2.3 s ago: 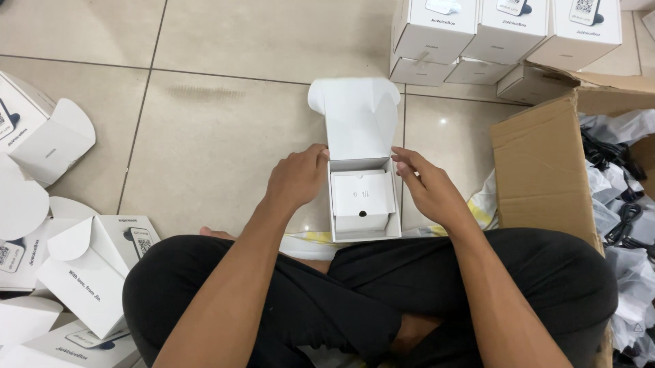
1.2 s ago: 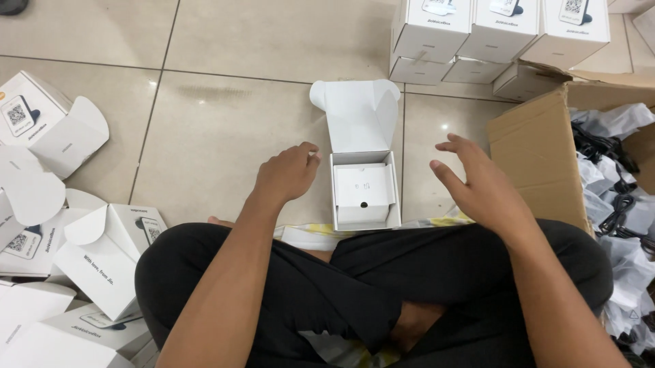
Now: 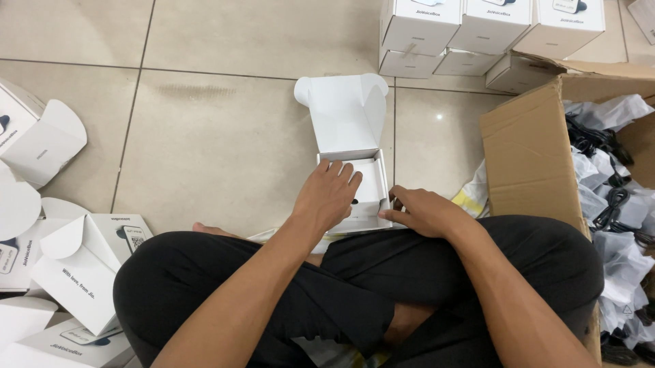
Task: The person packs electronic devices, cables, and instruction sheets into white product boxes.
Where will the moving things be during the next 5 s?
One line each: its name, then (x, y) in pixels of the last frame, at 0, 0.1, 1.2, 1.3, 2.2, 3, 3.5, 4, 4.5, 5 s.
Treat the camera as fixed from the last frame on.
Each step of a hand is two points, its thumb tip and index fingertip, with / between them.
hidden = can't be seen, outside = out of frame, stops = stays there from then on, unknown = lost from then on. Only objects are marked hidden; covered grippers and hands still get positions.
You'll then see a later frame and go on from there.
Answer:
left hand: (344, 206)/(352, 174) (346, 207)/(354, 174) (347, 203)/(348, 184) (348, 203)/(349, 180) (343, 197)/(340, 200) (342, 215)/(345, 190) (338, 214)/(350, 176) (341, 202)/(334, 205) (343, 208)/(337, 209) (352, 212)/(348, 181)

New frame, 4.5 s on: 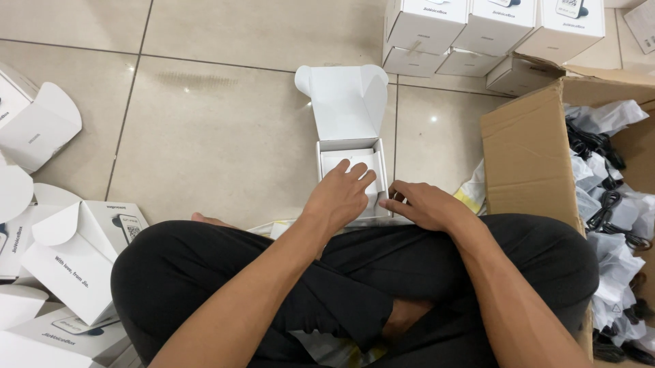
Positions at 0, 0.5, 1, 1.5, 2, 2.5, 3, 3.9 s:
left hand: (346, 203)/(340, 204) (355, 207)/(351, 176) (348, 180)/(358, 139) (337, 155)/(350, 138) (336, 186)/(351, 136) (376, 182)/(353, 123) (462, 217)/(450, 156) (576, 153)/(567, 155)
right hand: (382, 203)/(395, 203) (382, 204)/(395, 202) (383, 203)/(396, 201) (382, 202)/(396, 201) (381, 188)/(399, 170) (405, 173)/(407, 144) (491, 215)/(510, 165) (613, 245)/(608, 214)

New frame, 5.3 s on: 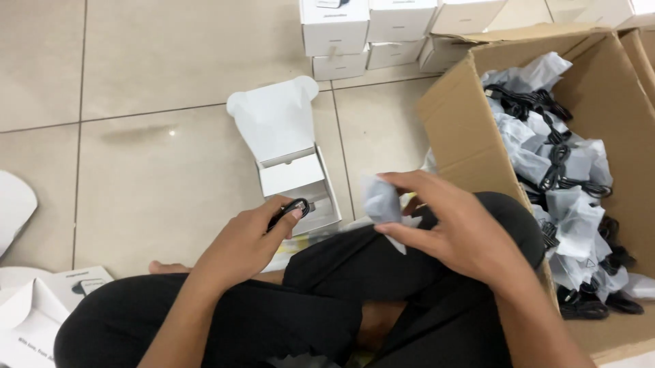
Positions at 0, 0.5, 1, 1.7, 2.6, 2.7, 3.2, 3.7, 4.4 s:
coiled black cable: (294, 209) (290, 211) (270, 221) (299, 183) (283, 191) (283, 191) hidden hidden hidden
power adapter in translucent wrap: (382, 201) (314, 196) (287, 192) hidden hidden hidden hidden hidden hidden
left hand: (299, 211)/(294, 216) (279, 225)/(287, 206) (266, 234)/(271, 221) (289, 202)/(295, 178) (259, 169)/(242, 147) (260, 175)/(247, 148) (261, 193)/(263, 172) (262, 202)/(261, 173) (271, 200)/(265, 159)
right hand: (387, 228)/(388, 173) (319, 216)/(318, 176) (305, 199)/(295, 175) (331, 193)/(326, 186) (312, 162)/(321, 138) (311, 169)/(318, 140) (323, 179)/(314, 163) (319, 197)/(320, 171) (322, 202)/(314, 157)

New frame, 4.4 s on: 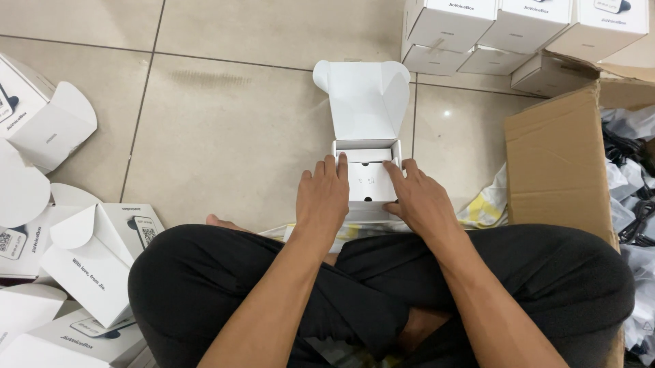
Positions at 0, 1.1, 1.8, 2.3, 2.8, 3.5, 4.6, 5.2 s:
left hand: (334, 197)/(338, 155) (346, 202)/(333, 149) (332, 189)/(332, 149) (330, 181)/(330, 142) (336, 189)/(347, 148) stops
right hand: (387, 211)/(389, 163) (387, 208)/(403, 145) (389, 208)/(400, 150) (386, 208)/(397, 147) (385, 198)/(379, 159) (382, 190)/(385, 152) (384, 186)/(390, 169) (384, 185)/(390, 167)

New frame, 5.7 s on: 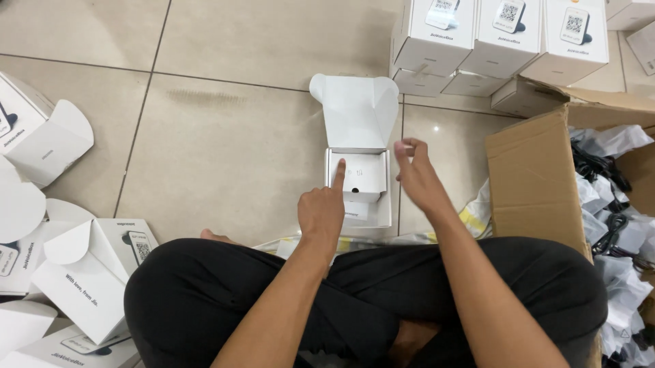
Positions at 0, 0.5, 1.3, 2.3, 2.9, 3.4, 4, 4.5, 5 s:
white JioVoiceBox product box: (358, 179) (357, 178) (351, 180) (354, 205) (357, 208) (357, 208) (361, 182) stops
left hand: (324, 207)/(336, 161) (326, 206)/(336, 161) (319, 217)/(327, 168) (280, 213)/(277, 195) (311, 166)/(307, 171) (342, 185)/(317, 171) (338, 200)/(311, 185) (338, 203)/(314, 189) (339, 202)/(317, 200)
right hand: (395, 145)/(406, 142) (394, 105)/(374, 128) (404, 112)/(373, 134) (421, 166)/(394, 165) (452, 162)/(389, 161) (458, 161)/(397, 163) (374, 208)/(408, 174) (378, 207)/(395, 197) (379, 205)/(380, 217)

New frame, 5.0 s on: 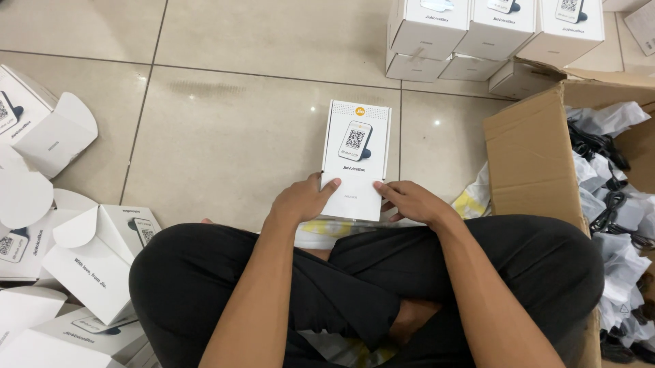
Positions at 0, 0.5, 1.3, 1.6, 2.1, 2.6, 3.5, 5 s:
white JioVoiceBox product box: (356, 160) (357, 159) (371, 144) (369, 142) (370, 146) (361, 156) (405, 88) outside
left hand: (337, 181)/(317, 181) (335, 195)/(320, 177) (354, 156)/(331, 138) (350, 153)/(330, 137) (343, 166)/(332, 137) (347, 187)/(327, 166) (377, 149)/(360, 111) (409, 42)/outside
right hand: (375, 183)/(378, 197) (372, 194)/(384, 182) (416, 146)/(416, 135) (407, 147)/(408, 132) (391, 168)/(410, 124) (377, 176)/(391, 170) (444, 119)/(431, 110) (477, 31)/(495, 6)

